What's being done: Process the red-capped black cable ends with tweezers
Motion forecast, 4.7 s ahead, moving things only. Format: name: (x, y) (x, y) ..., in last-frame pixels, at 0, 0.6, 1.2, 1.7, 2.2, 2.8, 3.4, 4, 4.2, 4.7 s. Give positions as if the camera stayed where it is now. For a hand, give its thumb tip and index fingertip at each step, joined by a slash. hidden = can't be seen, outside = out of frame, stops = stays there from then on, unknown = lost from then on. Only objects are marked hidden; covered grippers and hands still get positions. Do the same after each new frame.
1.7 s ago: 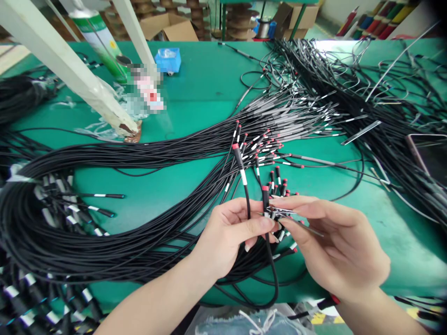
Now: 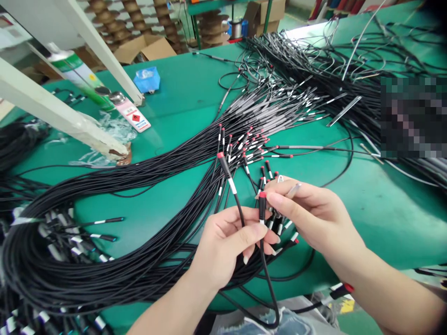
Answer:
small metal clipper-style tweezers: (291, 194) (285, 199) (277, 194) (269, 210) (268, 210) (270, 209) (266, 210) (270, 191) (264, 211) (267, 202)
red-capped black cable: (226, 168) (255, 181) (246, 196) (251, 197) (254, 198) (250, 197) (250, 198) (299, 200) (314, 201) (314, 201)
red-capped black cable: hidden hidden hidden hidden hidden hidden hidden hidden (219, 194) (253, 190)
left hand: (269, 221)/(265, 218) (285, 232)/(295, 250) (254, 210)/(249, 200) (258, 217)/(250, 208) (263, 219)/(254, 208) (255, 212)/(259, 214) (256, 213)/(261, 219) (229, 199)/(234, 203) (221, 199)/(221, 200) (248, 204)/(248, 198)
right hand: (268, 197)/(268, 212) (262, 208)/(265, 221) (273, 198)/(256, 201) (273, 223)/(280, 200) (274, 216)/(273, 207) (275, 220)/(280, 200) (272, 219)/(273, 210) (266, 205)/(264, 169) (257, 217)/(245, 210) (267, 192)/(273, 209)

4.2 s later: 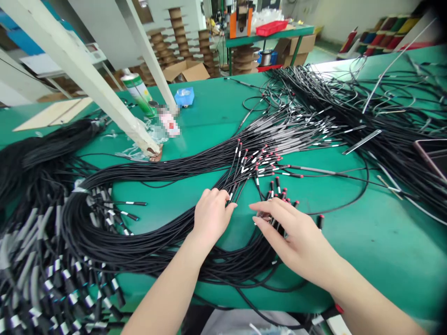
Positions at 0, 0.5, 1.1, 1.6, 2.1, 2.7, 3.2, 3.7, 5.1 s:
small metal clipper-style tweezers: (265, 215) (269, 206) (273, 195) (259, 211) (259, 213) (257, 210) (255, 212) (259, 202) hidden
red-capped black cable: (229, 198) (259, 196) (248, 202) (240, 199) (242, 202) (241, 201) (241, 202) (265, 237) hidden
bunch of red-capped black cables: (237, 173) (237, 173) (237, 173) (237, 173) (237, 173) (237, 173) (237, 173) (237, 173) (235, 160)
left hand: (230, 203)/(230, 204) (253, 207)/(254, 204) (254, 218)/(252, 215) (244, 214)/(243, 214) (247, 219)/(245, 219) (247, 217)/(242, 210) (250, 223)/(239, 213) (260, 238)/(278, 243) (233, 171)/(231, 174)
right hand: (259, 218)/(250, 211) (270, 199)/(274, 215) (273, 199)/(274, 177) (263, 226)/(268, 204) (262, 224)/(261, 210) (257, 224)/(264, 205) (256, 224)/(255, 214) (258, 208)/(254, 187) (266, 219)/(261, 221)

